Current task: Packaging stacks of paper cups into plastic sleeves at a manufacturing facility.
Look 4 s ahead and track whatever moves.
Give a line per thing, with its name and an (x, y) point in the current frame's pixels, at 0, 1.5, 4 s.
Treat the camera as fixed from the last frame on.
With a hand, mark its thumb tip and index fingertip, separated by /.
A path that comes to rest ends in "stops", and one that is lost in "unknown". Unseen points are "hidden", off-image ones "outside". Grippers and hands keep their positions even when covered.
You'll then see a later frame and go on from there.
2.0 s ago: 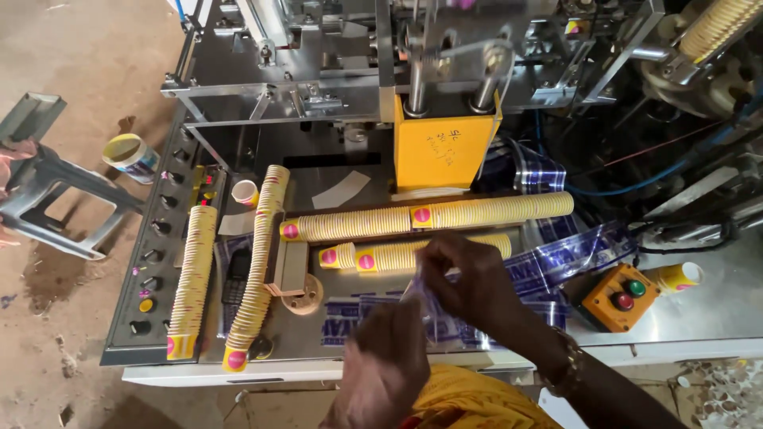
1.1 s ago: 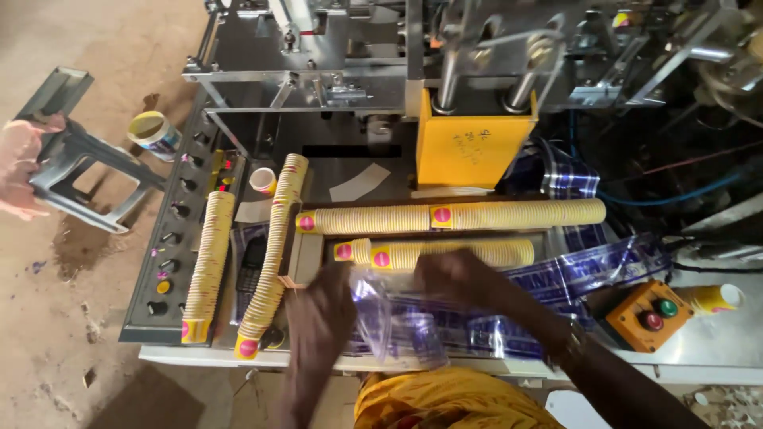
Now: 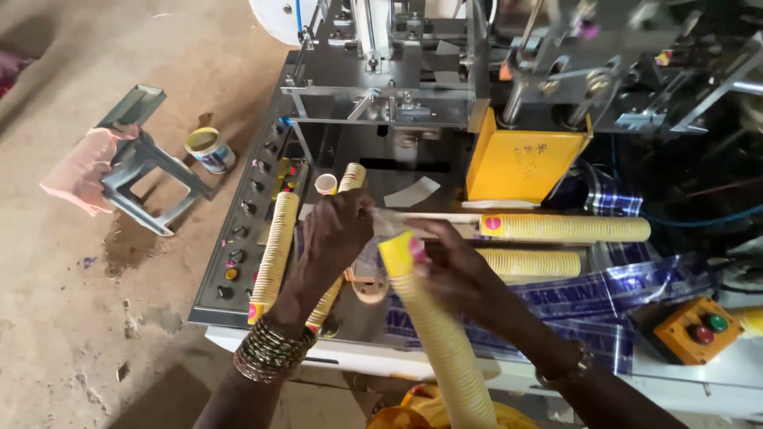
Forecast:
small stack of a few yellow paper cups: (405, 252) (405, 252) (412, 233)
clear plastic sleeve with blue print: (391, 232) outside hidden
left hand: (359, 209)/(359, 201) outside/(303, 382) outside/(290, 423)
right hand: (421, 266)/(415, 220) outside (411, 248)/(410, 221)

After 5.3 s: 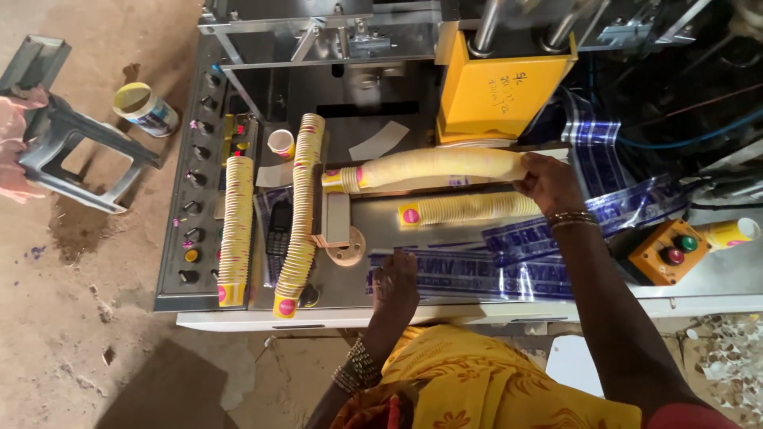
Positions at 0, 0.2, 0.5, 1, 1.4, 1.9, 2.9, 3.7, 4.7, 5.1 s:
long stack of yellow paper cups: (435, 163) (417, 174) (410, 174) (388, 176) stops
short stack of yellow paper cups: hidden hidden hidden (484, 167) (500, 166) stops
clear plastic sleeve with blue print: (596, 214) (596, 214) (596, 214) (596, 214) (596, 214) (567, 218) (491, 242) (469, 244) (431, 287) (412, 322)
left hand: (407, 280)/(408, 256) (409, 276)/(412, 268) (419, 269)/(413, 257) (423, 274)/(415, 266) (428, 270)/(422, 254) (435, 268)/(428, 244) (421, 201)/(414, 204) (450, 264)/(453, 257) (383, 311)/(374, 313) (366, 315)/(352, 325)
right hand: (525, 157)/(520, 155) (498, 160)/(501, 153) (481, 171)/(485, 153) (480, 175)/(467, 161) (609, 210)/(609, 177) (610, 198)/(613, 193) (527, 214)/(533, 214) (470, 270)/(459, 232) (431, 312)/(415, 283) (407, 302)/(405, 302)

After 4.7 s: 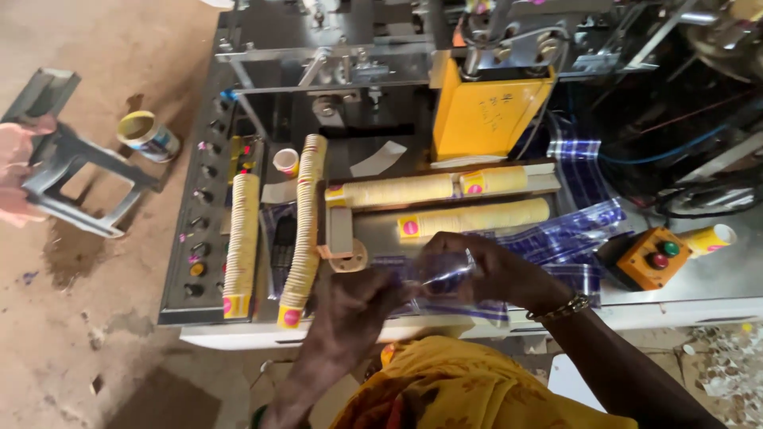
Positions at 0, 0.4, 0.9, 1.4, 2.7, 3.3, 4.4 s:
long stack of yellow paper cups: (391, 191) (391, 191) (391, 191) (391, 191) (381, 218) (440, 312) (420, 311)
clear plastic sleeve with blue print: (444, 274) (418, 322) (392, 305) (405, 293) (347, 294) (379, 275) (373, 236)
left hand: (401, 295)/(394, 298) (386, 298)/(374, 309) (414, 312)/(386, 325) (393, 314)/(397, 304) (320, 234)/(317, 220) (348, 172)/(344, 168) (362, 203)/(372, 192)
right hand: (446, 293)/(429, 272) (424, 285)/(421, 287) (405, 294)/(406, 279) (426, 250)/(431, 255) (411, 259)/(413, 235) (441, 214)/(413, 204) (394, 235)/(394, 196)

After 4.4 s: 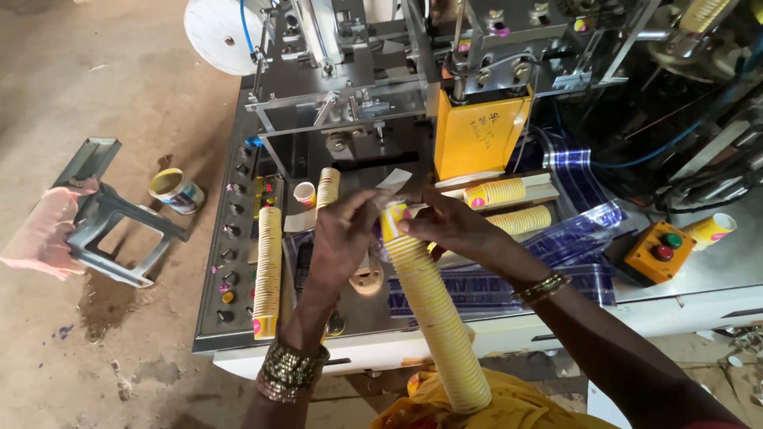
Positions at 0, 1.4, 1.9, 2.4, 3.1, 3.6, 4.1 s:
long stack of yellow paper cups: (435, 307) hidden hidden (477, 340) (420, 267) hidden hidden
clear plastic sleeve with blue print: (387, 209) hidden (427, 269) (456, 337) (408, 269) (402, 361) hidden
right hand: (405, 226)/(403, 199) (432, 356)/(413, 333) (454, 261)/(447, 251) (403, 295)/(394, 283) (417, 342)/(414, 319) (430, 328)/(429, 318) (536, 190)/(540, 178)

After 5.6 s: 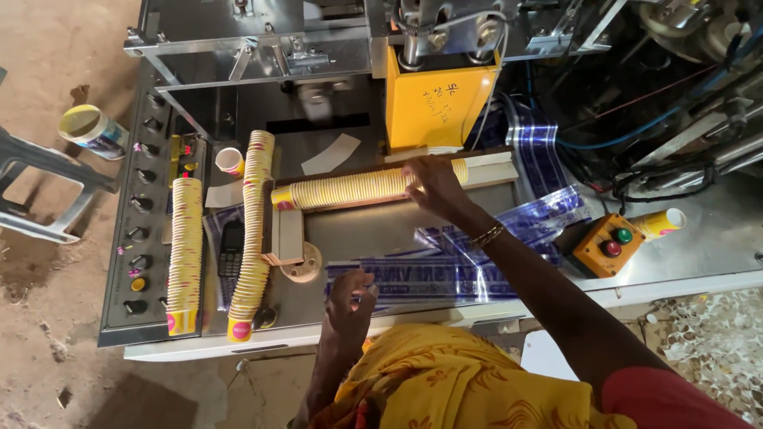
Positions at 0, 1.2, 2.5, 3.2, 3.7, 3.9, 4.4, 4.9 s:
clear plastic sleeve with blue print: (525, 222) (493, 227) (411, 216) (410, 257) (413, 266) (444, 269) (420, 266) (378, 247)
left hand: (372, 292)/(366, 275) (431, 259)/(425, 235) (305, 220)/(315, 219) (383, 253)/(379, 252) (334, 240)/(329, 236) (346, 276)/(319, 213) (362, 256)/(359, 282) (398, 277)/(376, 291)
right hand: (407, 191)/(406, 174) (555, 195)/(558, 185) (515, 161)/(514, 169) (424, 245)/(422, 236) (426, 252)/(425, 247) (431, 241)/(423, 240) (430, 230)/(423, 238) (385, 255)/(383, 239)

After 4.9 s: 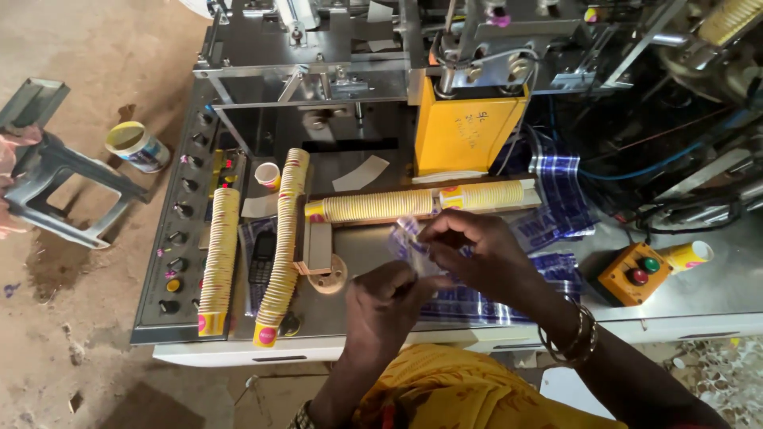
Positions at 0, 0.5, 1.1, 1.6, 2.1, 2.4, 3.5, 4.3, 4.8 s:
long stack of yellow paper cups: (370, 206) (370, 206) (370, 206) (359, 208) (430, 315) (434, 324) hidden hidden outside
clear plastic sleeve with blue print: (417, 250) (431, 224) (393, 304) (350, 301) (376, 311) (387, 232) (429, 387) (396, 309) (443, 426)
left hand: (437, 277)/(416, 289) (427, 295)/(431, 285) (359, 298)/(364, 285) (306, 265)/(301, 257) (388, 202)/(389, 197) (374, 198)/(378, 186) outside/(443, 363) (366, 356)/(355, 337) (298, 375)/(309, 349)
right hand: (426, 257)/(424, 243) (446, 244)/(450, 235) (423, 276)/(428, 290) (386, 226)/(398, 193) (427, 246)/(409, 224) (421, 233)/(418, 198) (421, 414)/(398, 366) (432, 284)/(430, 283) (357, 345)/(345, 337)

